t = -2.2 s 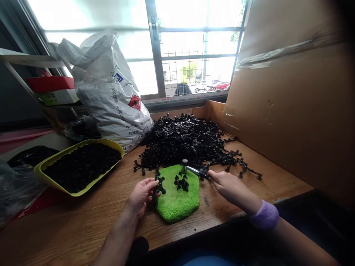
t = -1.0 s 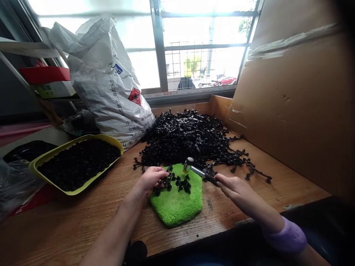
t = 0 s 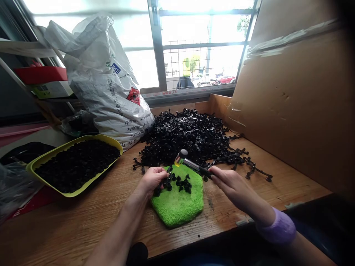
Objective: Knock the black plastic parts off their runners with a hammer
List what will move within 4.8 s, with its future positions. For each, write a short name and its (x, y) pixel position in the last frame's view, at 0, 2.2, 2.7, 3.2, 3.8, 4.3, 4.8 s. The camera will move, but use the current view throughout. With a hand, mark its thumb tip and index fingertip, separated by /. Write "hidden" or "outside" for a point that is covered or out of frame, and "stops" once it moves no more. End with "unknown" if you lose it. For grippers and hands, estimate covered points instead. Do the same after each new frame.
small hammer with yellow tip: (204, 172) (231, 183) (235, 183) (234, 184) (236, 182) stops
right hand: (210, 175)/(211, 184) (238, 182)/(229, 190) (239, 184)/(231, 189) (238, 183)/(230, 189) (241, 182)/(235, 188) stops

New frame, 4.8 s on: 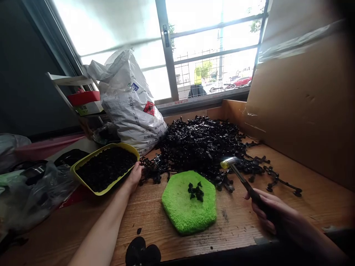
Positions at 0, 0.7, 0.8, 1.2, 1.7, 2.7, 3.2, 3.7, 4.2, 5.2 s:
small hammer with yellow tip: (250, 191) (253, 192) (252, 191) (252, 190) (255, 194) (258, 194) (254, 191) (251, 191) (252, 193) (228, 187)
black plastic runner: hidden (141, 168) (134, 166) (124, 179) (140, 205) (140, 206) (140, 206) (139, 206) (165, 191) (177, 194)
right hand: (257, 195)/(250, 198) (260, 194)/(252, 196) (260, 194)/(252, 196) (259, 195)/(253, 197) (259, 195)/(247, 189) (263, 194)/(247, 185) (262, 196)/(248, 190) (260, 196)/(250, 193) (257, 196)/(249, 197) (237, 199)/(227, 197)

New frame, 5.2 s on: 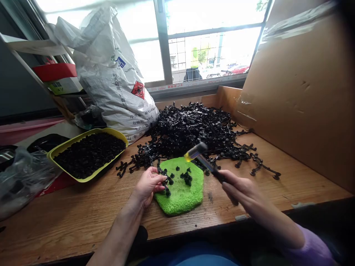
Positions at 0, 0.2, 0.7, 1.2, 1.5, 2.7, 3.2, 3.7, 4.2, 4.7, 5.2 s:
small hammer with yellow tip: (215, 173) (199, 184) (200, 174) (209, 179) (207, 180) (204, 176) (230, 182) (234, 177) (224, 181) stops
black plastic runner: (122, 168) (122, 168) (122, 168) (122, 168) (122, 168) (122, 168) (122, 168) (123, 161) (122, 176) (172, 168) (174, 169)
left hand: (168, 177)/(160, 173) (169, 176)/(160, 172) (169, 177)/(160, 172) (169, 178)/(164, 171) (171, 177)/(167, 171) (161, 187)/(158, 181) unknown
right hand: (222, 185)/(213, 182) (208, 187)/(200, 186) (207, 183)/(199, 183) (216, 186)/(210, 186) (213, 187)/(207, 186) (209, 183)/(206, 183) (232, 187)/(228, 187) (237, 182)/(231, 182) (231, 186)/(222, 188) (229, 187)/(221, 189) (231, 188)/(221, 186)

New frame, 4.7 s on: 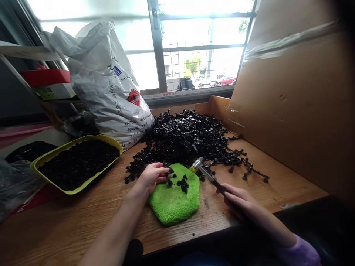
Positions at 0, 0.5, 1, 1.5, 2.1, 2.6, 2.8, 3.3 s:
small hammer with yellow tip: (218, 186) (219, 187) (198, 172) (197, 174) (200, 212) (186, 246) (195, 236) (217, 186)
black plastic runner: (168, 175) (170, 176) (169, 177) (168, 177) (156, 199) (170, 210) (156, 206) (145, 209)
left hand: (171, 170)/(165, 165) (172, 171)/(167, 166) (171, 171)/(166, 168) (172, 172)/(165, 169) (162, 204)/(155, 198) (172, 228)/(164, 210) (167, 224)/(161, 210) (149, 208)/(147, 200)
right hand: (224, 191)/(216, 194) (225, 192)/(216, 191) (206, 175)/(202, 179) (207, 177)/(207, 184) (209, 220)/(192, 216) (194, 253)/(171, 235) (204, 239)/(188, 242) (223, 192)/(223, 198)

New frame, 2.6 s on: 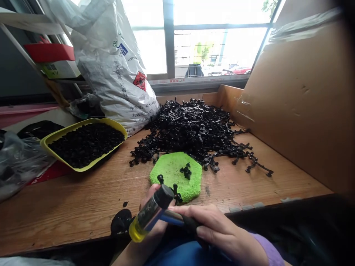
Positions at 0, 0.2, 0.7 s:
small hammer with yellow tip: (189, 223) (197, 216) (220, 175)
black plastic runner: (172, 192) (159, 188) (149, 190)
left hand: (174, 207)/(166, 192) (170, 204)/(164, 191) (152, 188)/(151, 182)
right hand: (196, 230)/(174, 213) (206, 219)/(190, 220) (226, 180)/(225, 186)

